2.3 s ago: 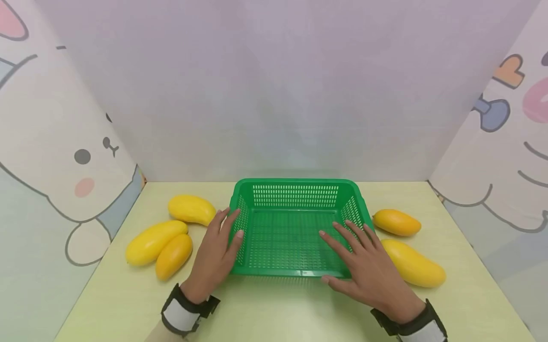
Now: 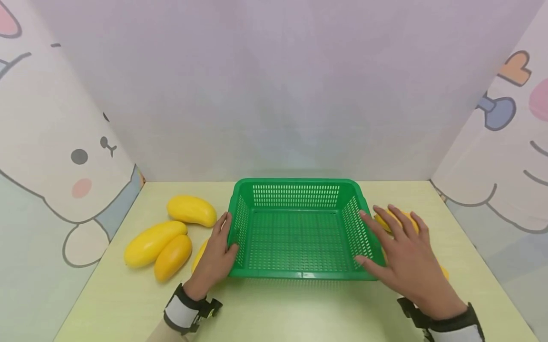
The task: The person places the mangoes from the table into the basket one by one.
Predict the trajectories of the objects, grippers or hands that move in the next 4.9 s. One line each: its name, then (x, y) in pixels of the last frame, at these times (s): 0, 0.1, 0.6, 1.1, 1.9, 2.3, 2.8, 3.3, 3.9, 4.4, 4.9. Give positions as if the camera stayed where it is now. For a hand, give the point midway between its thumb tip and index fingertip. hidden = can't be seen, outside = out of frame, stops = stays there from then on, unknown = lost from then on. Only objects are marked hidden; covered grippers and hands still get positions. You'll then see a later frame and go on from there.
large yellow mango: (416, 264) (416, 264) (416, 264) (416, 264) (416, 264) (410, 262) (410, 262) (409, 262) (409, 262) (408, 260) (411, 254)
right hand: (362, 236) (369, 233) (393, 224) (390, 235) (383, 245) (380, 246) (381, 247) (381, 248) (382, 248) (381, 247) (389, 243)

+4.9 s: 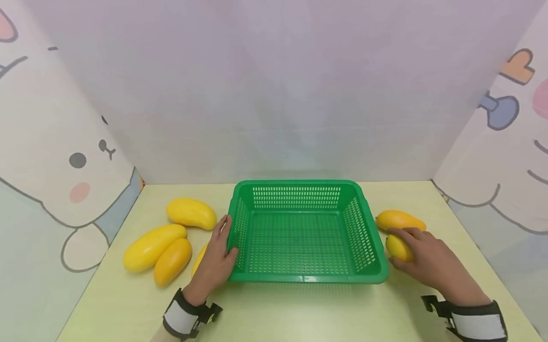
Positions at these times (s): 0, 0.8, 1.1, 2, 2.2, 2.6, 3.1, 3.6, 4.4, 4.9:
large yellow mango: (414, 256) (414, 244) (410, 242) (384, 241) (375, 239) (366, 232) (344, 221) (324, 214) (298, 204) (285, 203)
right hand: (392, 245) (391, 233) (386, 232) (359, 231) (352, 231) (343, 224) (322, 216) (303, 211) (280, 204) (268, 204)

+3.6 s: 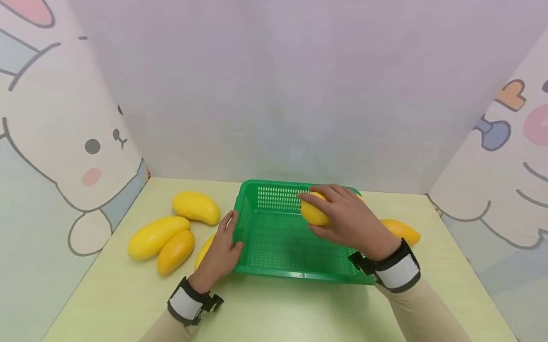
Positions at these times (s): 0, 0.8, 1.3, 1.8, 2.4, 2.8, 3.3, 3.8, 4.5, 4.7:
large yellow mango: (328, 215) (304, 203) (291, 202) (287, 204) (279, 204) (277, 208) (276, 213) stops
right hand: (308, 211) (285, 203) (273, 202) (269, 203) (262, 205) (260, 209) (257, 214) (256, 216) stops

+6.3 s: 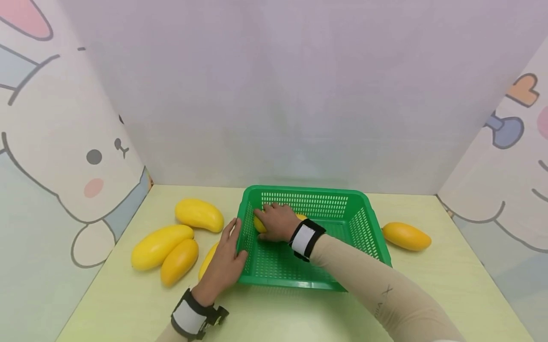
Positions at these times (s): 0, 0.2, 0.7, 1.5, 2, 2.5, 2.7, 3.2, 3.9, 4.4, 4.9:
right hand: (260, 224) (260, 224) (260, 224) (260, 225) (260, 226) (263, 213) (266, 211) (274, 208) (288, 209) (304, 210) (318, 212)

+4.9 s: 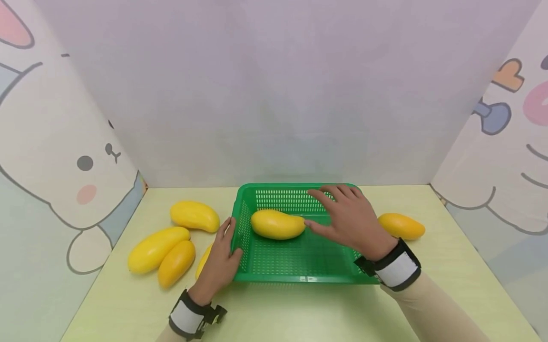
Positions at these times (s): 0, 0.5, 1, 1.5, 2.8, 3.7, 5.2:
right hand: (312, 207) (327, 206) (351, 198) (372, 197) (397, 200) (395, 208) (388, 221)

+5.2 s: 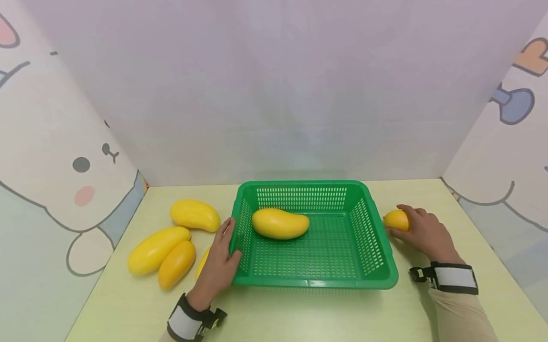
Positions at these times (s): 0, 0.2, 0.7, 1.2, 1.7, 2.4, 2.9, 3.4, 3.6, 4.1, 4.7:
small orange-yellow mango: (407, 222) (407, 223) (408, 222) (410, 220) (419, 214) (426, 209) (428, 205) (422, 206) (420, 205) (409, 207) (396, 212)
right hand: (395, 218) (396, 220) (397, 220) (400, 215) (409, 209) (415, 203) (416, 197) (408, 198) (405, 199) (396, 200) (383, 206)

